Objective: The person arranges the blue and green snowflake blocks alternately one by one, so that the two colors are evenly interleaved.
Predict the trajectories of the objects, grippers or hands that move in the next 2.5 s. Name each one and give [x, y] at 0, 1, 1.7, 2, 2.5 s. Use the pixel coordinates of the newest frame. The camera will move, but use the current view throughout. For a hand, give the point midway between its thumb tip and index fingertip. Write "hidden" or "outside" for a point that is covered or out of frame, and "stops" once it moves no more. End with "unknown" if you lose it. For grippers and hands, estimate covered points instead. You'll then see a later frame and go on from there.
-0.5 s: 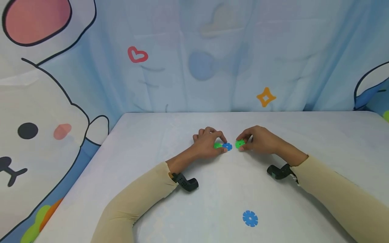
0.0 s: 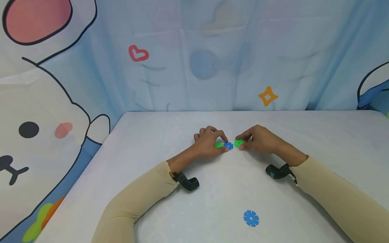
right hand: [248, 143] [248, 145] [247, 143] [248, 160] [255, 213]

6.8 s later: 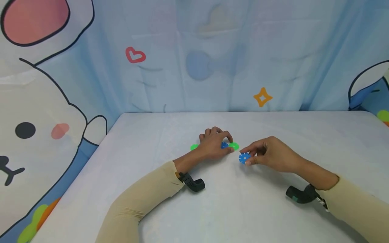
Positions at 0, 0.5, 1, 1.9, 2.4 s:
blue snowflake block: [245, 158] [244, 143] stops
right hand: [252, 158] [251, 142] [253, 145] stops

